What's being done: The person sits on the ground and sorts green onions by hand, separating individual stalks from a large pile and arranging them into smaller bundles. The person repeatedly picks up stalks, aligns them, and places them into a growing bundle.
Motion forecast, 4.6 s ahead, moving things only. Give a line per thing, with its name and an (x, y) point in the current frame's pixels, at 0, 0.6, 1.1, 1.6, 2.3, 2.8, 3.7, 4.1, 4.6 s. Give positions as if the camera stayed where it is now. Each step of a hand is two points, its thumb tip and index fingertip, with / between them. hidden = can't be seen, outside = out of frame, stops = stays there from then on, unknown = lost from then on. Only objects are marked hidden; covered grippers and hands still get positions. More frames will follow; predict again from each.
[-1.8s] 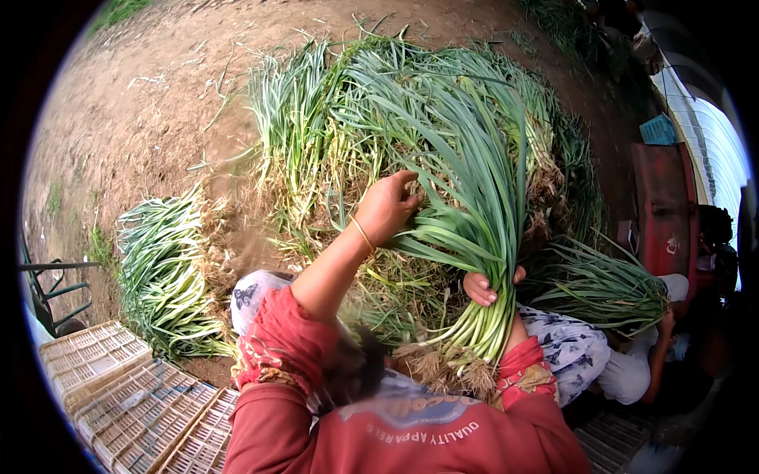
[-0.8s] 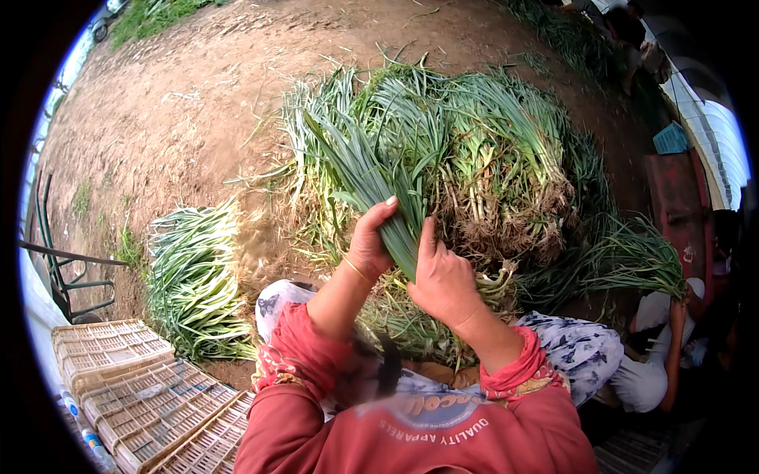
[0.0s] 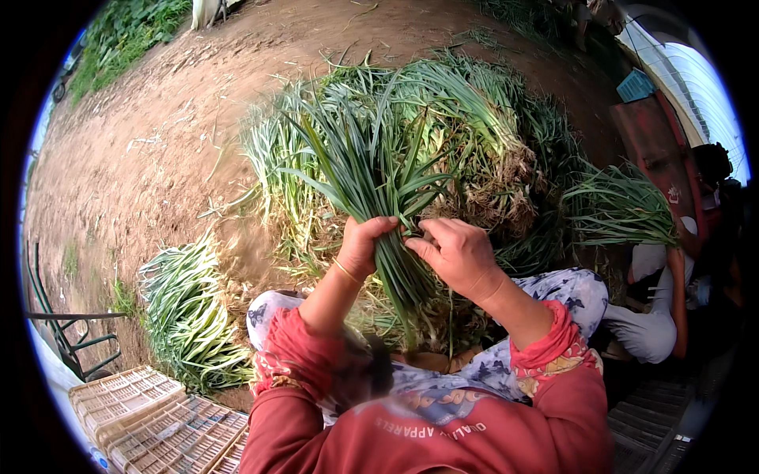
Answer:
large bunch of green onions: (385, 225) (383, 228) (393, 234) (385, 238) (380, 243) (387, 245) (410, 240) stops
left hand: (392, 219)/(396, 210) (396, 236)/(397, 222) (401, 246)/(405, 231) (392, 253)/(403, 233) (383, 258)/(398, 237) (388, 264)/(406, 245) (424, 259)/(427, 250) (430, 260)/(431, 252) (430, 260)/(431, 253)
right hand: (413, 248)/(425, 223) (493, 147)/(495, 145) (462, 191)/(465, 197) (420, 217)/(413, 195) (469, 166)/(477, 168) (446, 166)/(443, 191) (483, 152)/(497, 165) (428, 208)/(425, 179) (449, 168)/(459, 174)

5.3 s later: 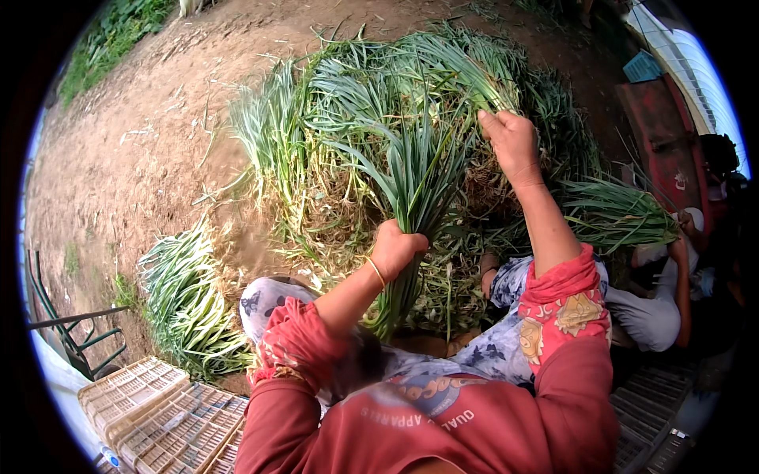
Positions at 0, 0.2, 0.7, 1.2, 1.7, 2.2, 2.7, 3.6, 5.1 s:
large bunch of green onions: (412, 223) (415, 223) (383, 206) (484, 220) (477, 229) (389, 215) (390, 215) (379, 211) (359, 213)
handful of green onion leaf tips: hidden hidden hidden (521, 73) (507, 97) (584, 166) hidden hidden hidden
left hand: (424, 242)/(425, 235) (427, 244)/(429, 236) (408, 214)/(407, 202) (468, 283)/(475, 262) (487, 270)/(488, 256) (406, 254)/(412, 224) (402, 258)/(409, 226) (388, 242)/(398, 209) (354, 257)/(383, 214)
right hand: (477, 117)/(489, 132) (432, 146)/(442, 157) (433, 246)/(428, 245) (516, 145)/(498, 110) (514, 128)/(521, 116) (584, 181)/(591, 174) (513, 143)/(510, 133) (475, 167)/(475, 144) (475, 168)/(483, 148)

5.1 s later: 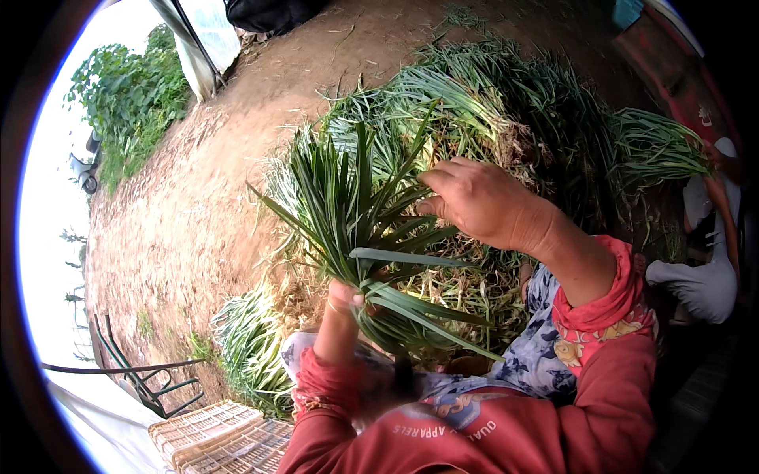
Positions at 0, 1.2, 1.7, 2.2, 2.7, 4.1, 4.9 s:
large bunch of green onions: (356, 261) (338, 256) (369, 227) (425, 210) (213, 293) hidden hidden
small bunch of green onions: hidden hidden hidden hidden hidden (364, 223) (340, 261)
left hand: (357, 297)/(378, 257) (338, 263)/(355, 255) (368, 222)/(371, 206) (459, 271)/(429, 225) (219, 283)/(221, 277) (350, 243)/(357, 245) (337, 251)/(340, 257)
right hand: (424, 205)/(434, 182) (453, 199)/(469, 199) (397, 291)/(386, 256) (425, 204)/(416, 202) (420, 210)/(422, 205) (376, 245)/(380, 247) (384, 303)/(382, 300)

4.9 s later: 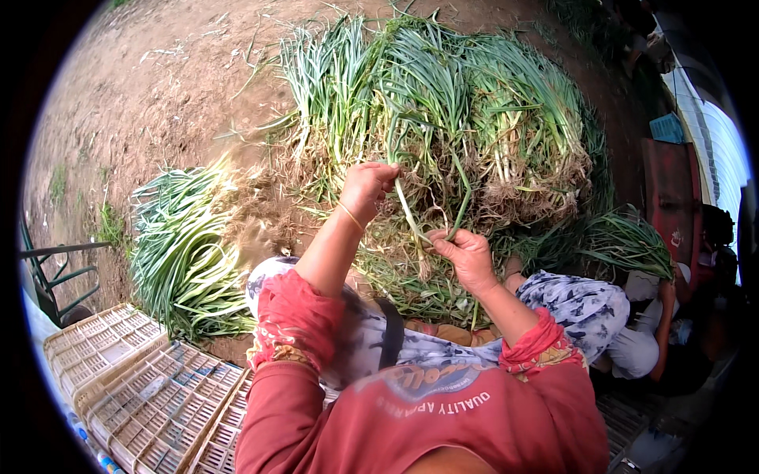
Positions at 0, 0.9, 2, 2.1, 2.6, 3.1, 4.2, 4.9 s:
small bunch of green onions: (395, 175) (204, 136) (314, 135) (314, 138) (403, 161) (370, 143) (361, 135) (378, 149)
single green onion: hidden hidden (446, 144) (443, 141) (428, 168) (395, 169) hidden hidden
single green onion: hidden hidden hidden hidden hidden hidden (453, 139) (405, 157)
left hand: (392, 162)/(393, 171) (235, 123)/(244, 103) (325, 121)/(341, 122) (332, 121)/(347, 125) (435, 171)/(429, 182) (385, 138)/(387, 148) (381, 129)/(393, 136) (401, 147)/(399, 154)
right hand: (434, 245)/(429, 241) (434, 180)/(435, 173) (440, 156)/(442, 157) (439, 150)/(442, 153) (425, 237)/(428, 233) (458, 287)/(451, 285) (450, 154)/(451, 153) (455, 193)/(445, 194)

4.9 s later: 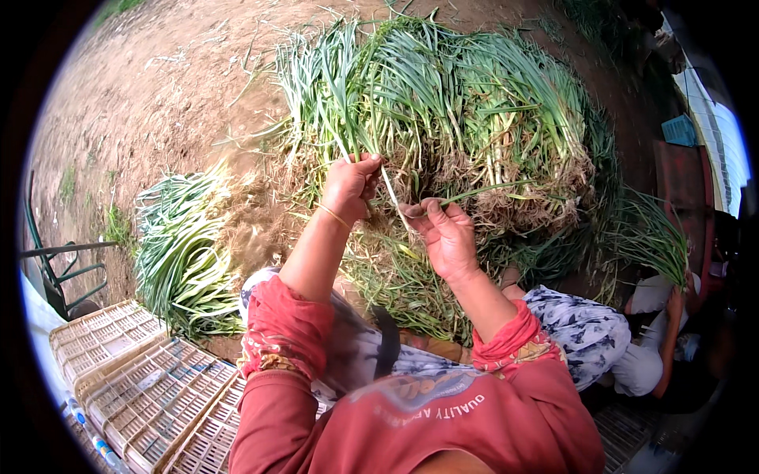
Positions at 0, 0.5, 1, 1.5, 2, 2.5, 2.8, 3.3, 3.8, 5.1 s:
small bunch of green onions: (355, 158) (386, 158) (322, 138) (367, 159) (387, 167) (380, 160) (391, 172) (336, 148) (383, 178) (371, 179)
single green onion: (381, 166) (395, 159) hidden hidden hidden hidden hidden hidden hidden hidden
single green onion: hidden hidden (444, 125) (389, 174) (408, 178) (399, 171) (397, 182) hidden hidden hidden
single green onion: hidden hidden hidden hidden hidden hidden hidden (430, 136) (414, 176) (415, 193)
left hand: (379, 155)/(376, 162) (398, 155)/(398, 167) (338, 126)/(351, 134) (391, 163)/(386, 168) (404, 171)/(414, 177) (396, 158)/(404, 165) (408, 166)/(410, 174) (356, 138)/(365, 142) (409, 180)/(407, 186) (403, 185)/(399, 188)
right hand: (432, 204)/(422, 205) (398, 211)/(394, 214) (446, 135)/(449, 139) (386, 248)/(391, 242) (419, 206)/(407, 209) (449, 310)/(454, 303) (412, 245)/(413, 246) (431, 151)/(432, 155) (416, 186)/(409, 185) (409, 261)/(420, 261)

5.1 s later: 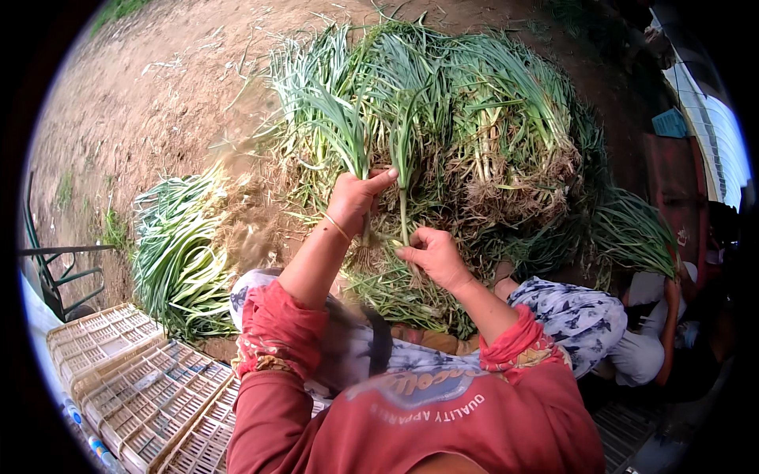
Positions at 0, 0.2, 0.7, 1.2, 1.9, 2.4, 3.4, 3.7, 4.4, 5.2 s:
small bunch of green onions: (361, 172) (368, 172) (345, 156) (340, 153) (308, 146) (329, 157) (306, 153) (322, 150) (344, 158) (361, 162)
single green onion: (403, 184) (396, 199) (371, 171) (367, 170) hidden hidden hidden hidden hidden hidden
single green onion: hidden hidden hidden hidden (421, 139) (398, 160) (391, 154) (388, 150) (368, 172) (374, 184)
left hand: (391, 176)/(388, 180) (394, 179)/(394, 181) (368, 154)/(371, 158) (362, 153)/(362, 159) (329, 126)/(330, 124) (354, 147)/(356, 150) (328, 140)/(330, 147) (344, 141)/(348, 151) (363, 160)/(361, 166) (372, 157)/(377, 163)
right hand: (399, 250)/(410, 250) (400, 223)/(395, 229) (447, 278)/(442, 278) (484, 325)/(473, 321) (420, 149)/(421, 148) (402, 188)/(402, 190) (390, 177)/(400, 172) (386, 163)/(390, 164) (426, 207)/(420, 208) (392, 232)/(388, 235)

